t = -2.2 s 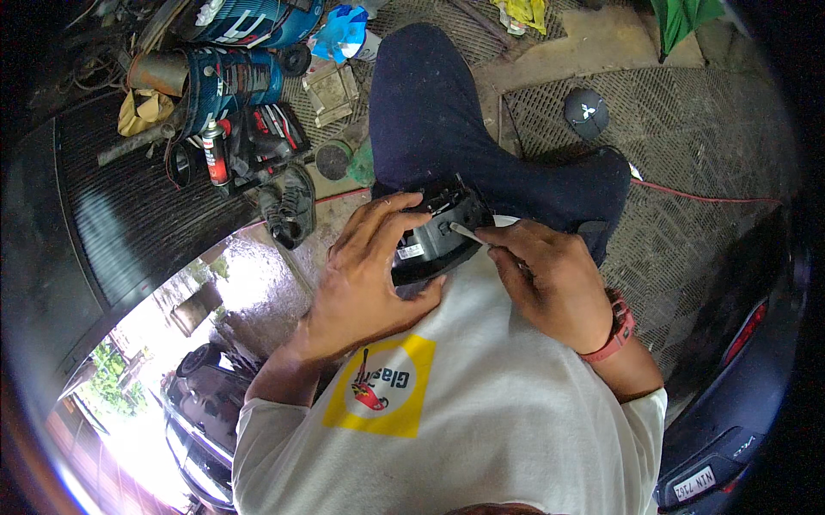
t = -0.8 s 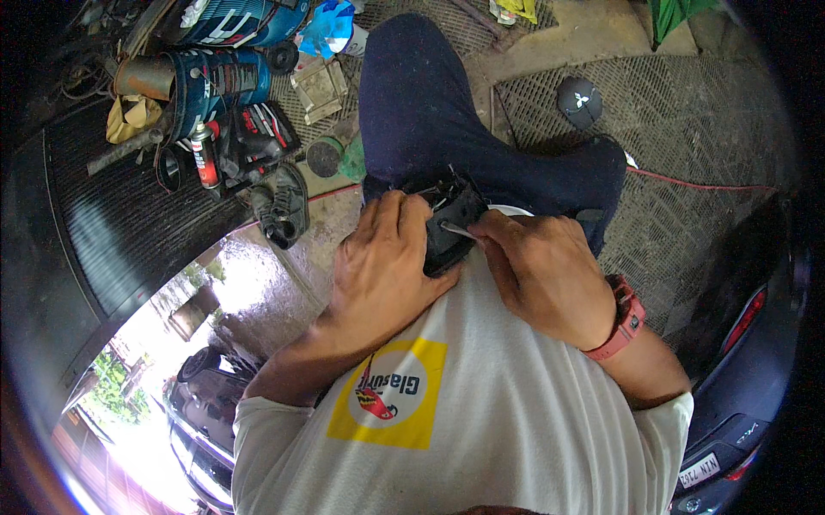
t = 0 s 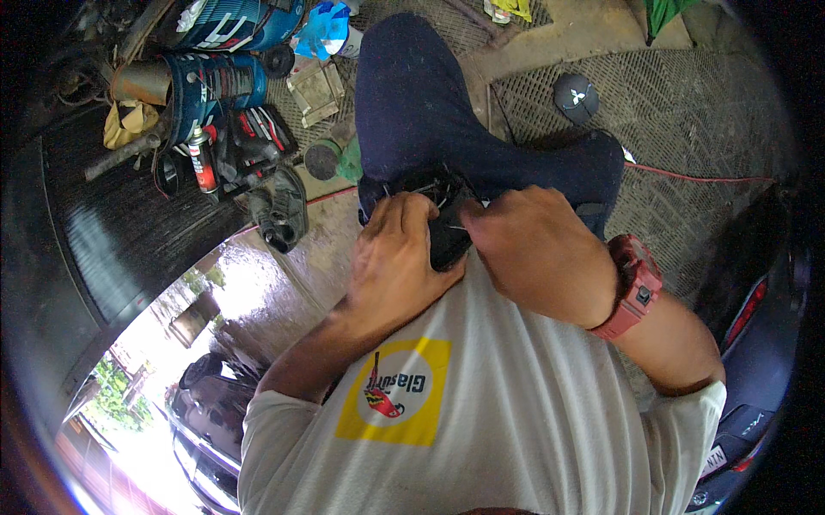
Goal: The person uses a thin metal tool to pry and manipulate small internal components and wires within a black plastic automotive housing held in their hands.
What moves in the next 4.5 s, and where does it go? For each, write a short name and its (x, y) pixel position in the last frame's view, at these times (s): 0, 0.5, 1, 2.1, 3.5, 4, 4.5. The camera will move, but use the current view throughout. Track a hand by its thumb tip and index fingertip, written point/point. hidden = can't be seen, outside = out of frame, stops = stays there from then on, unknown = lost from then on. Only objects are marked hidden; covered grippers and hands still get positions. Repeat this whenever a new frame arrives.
black plastic automotive housing: (443, 227) (427, 216) (428, 232) (420, 219) (444, 204) (450, 194) (450, 190)
thin metal pry tool: (459, 228) (495, 177) (467, 200) (466, 181) (520, 133) (510, 155) (507, 157)
left hand: (450, 252)/(429, 214) (416, 257)/(392, 202) (423, 272)/(408, 206) (425, 270)/(392, 160) (431, 242)/(423, 176) (447, 237)/(433, 166) (452, 232)/(432, 158)
right hand: (484, 243)/(479, 234) (485, 200)/(488, 193) (460, 242)/(452, 203) (469, 221)/(460, 193) (513, 150)/(500, 140) (503, 175)/(492, 154) (504, 173)/(498, 152)

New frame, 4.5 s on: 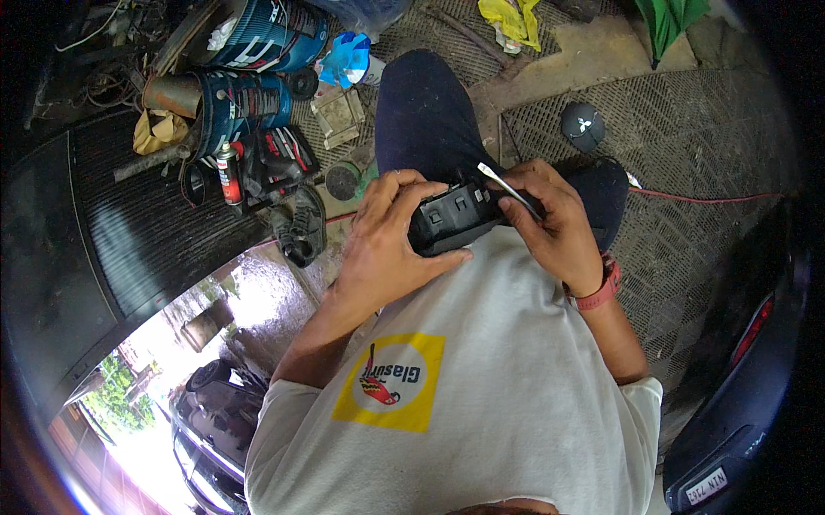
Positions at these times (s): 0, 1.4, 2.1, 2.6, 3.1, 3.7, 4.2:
black plastic automotive housing: (455, 216) (453, 216) (457, 226) (454, 226) (454, 227) (448, 240) (449, 234)
thin metal pry tool: (507, 188) (521, 185) (496, 192) (486, 199) (502, 189) (487, 211) (517, 191)
left hand: (456, 255)/(440, 188) (458, 266)/(440, 181) (455, 262)/(451, 193) (455, 263)/(446, 188) (458, 267)/(447, 195) (445, 273)/(438, 210) (455, 281)/(437, 208)
right hand: (504, 202)/(498, 183) (514, 199)/(511, 198) (481, 258)/(480, 183) (480, 258)/(475, 193) (479, 267)/(478, 195) (466, 273)/(461, 209) (513, 220)/(505, 184)

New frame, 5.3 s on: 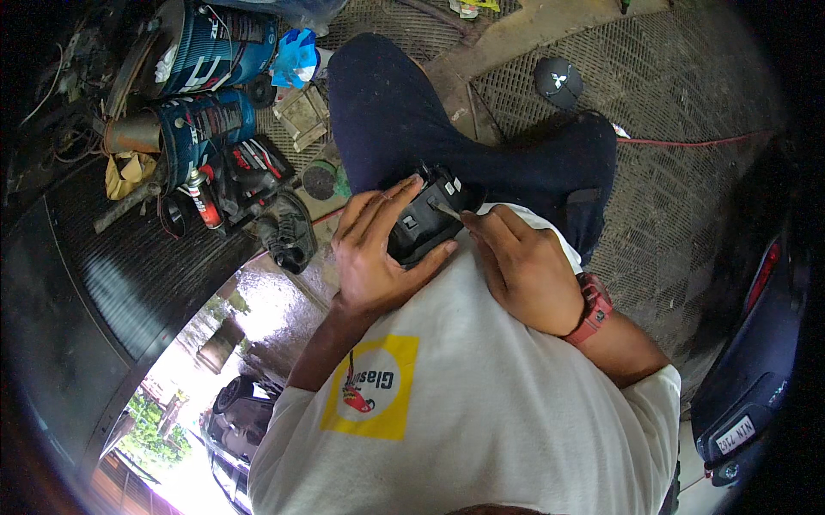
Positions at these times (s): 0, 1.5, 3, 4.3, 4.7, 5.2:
black plastic automotive housing: (428, 216) (428, 230) (429, 244) (441, 233) (442, 228) (450, 233)
thin metal pry tool: (452, 214) (459, 203) (445, 216) (462, 214) (472, 215) (479, 213)
left hand: (443, 242)/(418, 181) (427, 269)/(427, 195) (433, 276)/(433, 211) (451, 260)/(446, 195) (453, 255)/(447, 192) (454, 262)/(446, 206)
right hand: (482, 246)/(470, 221) (483, 198)/(479, 188) (454, 204)/(449, 196) (499, 228)/(477, 213) (505, 239)/(486, 213) (509, 212)/(500, 208)

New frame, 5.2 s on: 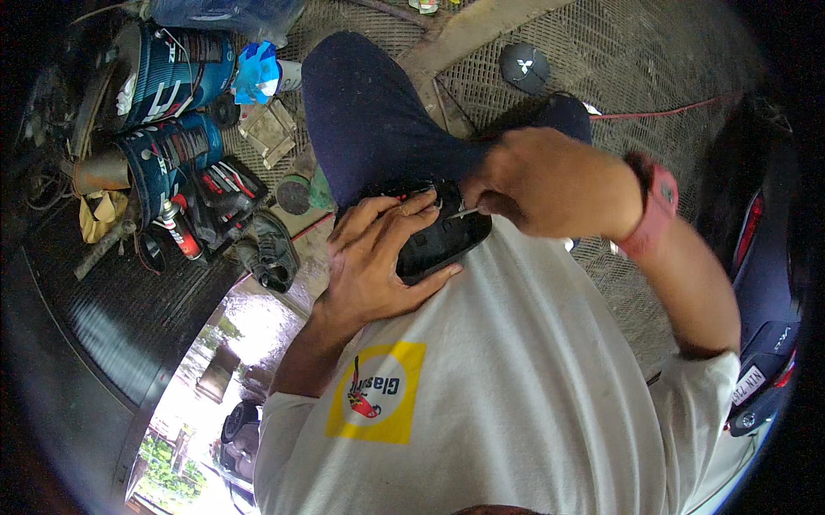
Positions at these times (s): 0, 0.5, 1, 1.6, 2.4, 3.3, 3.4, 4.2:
black plastic automotive housing: (440, 234) (428, 224) (427, 212) (430, 216) (429, 230) (436, 221) (438, 221) (451, 237)
thin metal pry tool: (467, 211) (449, 200) (452, 196) (487, 197) (436, 174) (472, 197) (471, 197) (452, 209)
left hand: (446, 263)/(432, 209) (441, 248)/(421, 199) (439, 238)/(424, 184) (439, 242)/(423, 190) (443, 257)/(428, 206) (448, 258)/(419, 202) (449, 257)/(421, 202) (459, 266)/(437, 221)
right hand: (498, 207)/(487, 204) (479, 216)/(463, 199) (482, 231)/(467, 204) (500, 215)/(481, 189) (454, 220)/(450, 195) (496, 198)/(497, 191) (492, 196)/(495, 189) (471, 191)/(463, 174)

